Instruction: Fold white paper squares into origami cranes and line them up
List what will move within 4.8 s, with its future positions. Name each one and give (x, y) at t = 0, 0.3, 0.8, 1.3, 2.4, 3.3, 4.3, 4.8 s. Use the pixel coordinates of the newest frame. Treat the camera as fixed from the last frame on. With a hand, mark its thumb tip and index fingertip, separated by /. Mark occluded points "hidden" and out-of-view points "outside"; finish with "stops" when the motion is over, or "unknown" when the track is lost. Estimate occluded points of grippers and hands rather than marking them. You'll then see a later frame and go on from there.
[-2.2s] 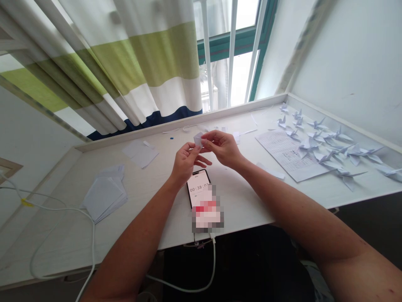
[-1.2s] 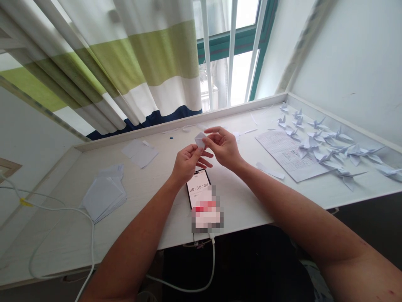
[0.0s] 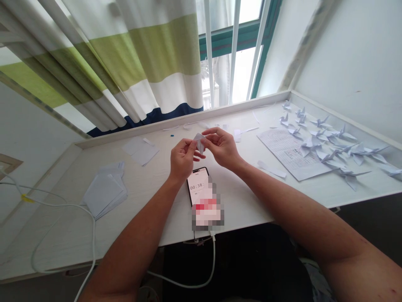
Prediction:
left hand: (199, 139)/(197, 145) (200, 139)/(197, 145) (209, 145)/(207, 151) (205, 142)/(202, 150) (206, 143)/(205, 149) (208, 144)/(206, 150) (206, 141)/(205, 150) (210, 147)/(208, 154)
right hand: (199, 140)/(202, 136) (199, 139)/(202, 136) (200, 137)/(205, 135) (199, 137)/(200, 141) (202, 138)/(202, 142) (200, 140)/(203, 148) stops

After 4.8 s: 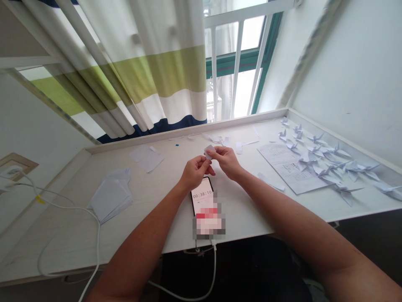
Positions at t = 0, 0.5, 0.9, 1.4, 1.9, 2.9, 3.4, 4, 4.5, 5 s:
small folded white paper: (209, 153) (208, 153) (208, 153) (204, 149) (203, 154) (202, 155) (203, 157) (204, 161) (205, 156) (203, 158)
left hand: (213, 159)/(211, 165) (212, 158)/(210, 164) (214, 160)/(212, 166) (208, 155)/(206, 162) (209, 156)/(203, 157) (204, 154)/(196, 152) (206, 152)/(201, 154) stops
right hand: (207, 148)/(208, 157) (204, 152)/(207, 156) (203, 152)/(208, 157) (205, 153)/(205, 140) (203, 153)/(206, 154) stops

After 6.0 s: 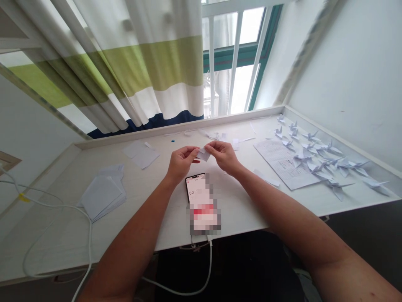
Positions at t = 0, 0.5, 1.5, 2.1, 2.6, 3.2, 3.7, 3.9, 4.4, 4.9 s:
small folded white paper: (203, 154) (203, 157) (202, 159) (200, 156) (194, 155) (198, 158) (197, 158) (198, 157) (195, 156) (196, 154)
left hand: (202, 149)/(201, 149) (202, 150)/(200, 152) (202, 153)/(198, 157) (205, 156)/(201, 153) (199, 155)/(195, 151) (202, 152)/(199, 154) (202, 151)/(199, 153) (202, 151)/(200, 151) (197, 151)/(194, 152) (197, 152)/(196, 152)
right hand: (204, 145)/(205, 149) (202, 146)/(204, 152) (201, 152)/(202, 155) (204, 149)/(203, 152) (201, 159)/(196, 156) (201, 153)/(198, 154) (201, 155)/(195, 156) (201, 154)/(196, 155) (200, 158)/(196, 157) (200, 159)/(197, 162)

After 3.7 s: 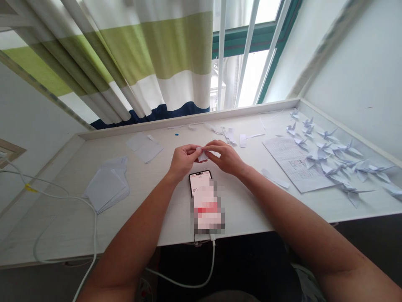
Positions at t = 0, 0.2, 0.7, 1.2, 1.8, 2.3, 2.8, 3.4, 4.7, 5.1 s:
small folded white paper: (202, 154) (203, 154) (199, 152) (201, 150) (204, 146) (205, 145) (204, 147) (200, 151) (203, 150) (205, 151)

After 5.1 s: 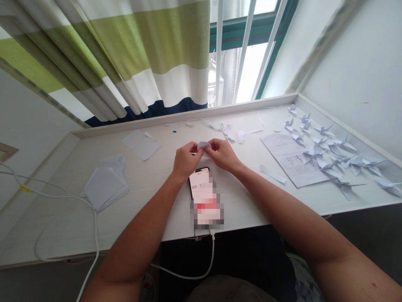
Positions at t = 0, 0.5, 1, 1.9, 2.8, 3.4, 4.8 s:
left hand: (202, 148)/(202, 150) (202, 150)/(204, 152) (198, 149)/(197, 150) (196, 150)/(200, 145) (199, 152)/(199, 152) (195, 150)/(194, 150) (193, 150)/(192, 152)
right hand: (205, 146)/(205, 149) (206, 149)/(205, 152) (204, 148)/(203, 143) (206, 159)/(202, 159) (210, 152)/(206, 155) (209, 152)/(207, 155) (209, 150)/(205, 152)

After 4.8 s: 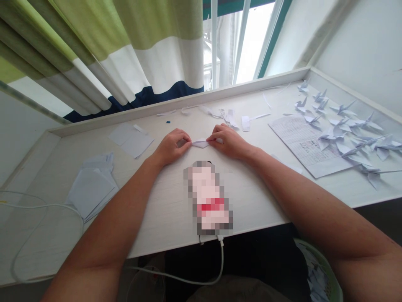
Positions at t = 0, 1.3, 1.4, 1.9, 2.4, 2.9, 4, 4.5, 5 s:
left hand: (191, 143)/(190, 144) (193, 144)/(194, 144) (193, 144)/(193, 145) (190, 143)/(191, 145) (190, 143)/(190, 144) (191, 144)/(192, 145) (202, 142)/(203, 143) (200, 144)/(199, 142) (188, 143)/(190, 143)
right hand: (209, 141)/(205, 144) (210, 141)/(205, 143) (210, 141)/(205, 143) (209, 140)/(205, 143) (209, 141)/(205, 144) (209, 141)/(205, 144) (201, 141)/(196, 140) (200, 144)/(197, 143) (201, 145)/(198, 142)

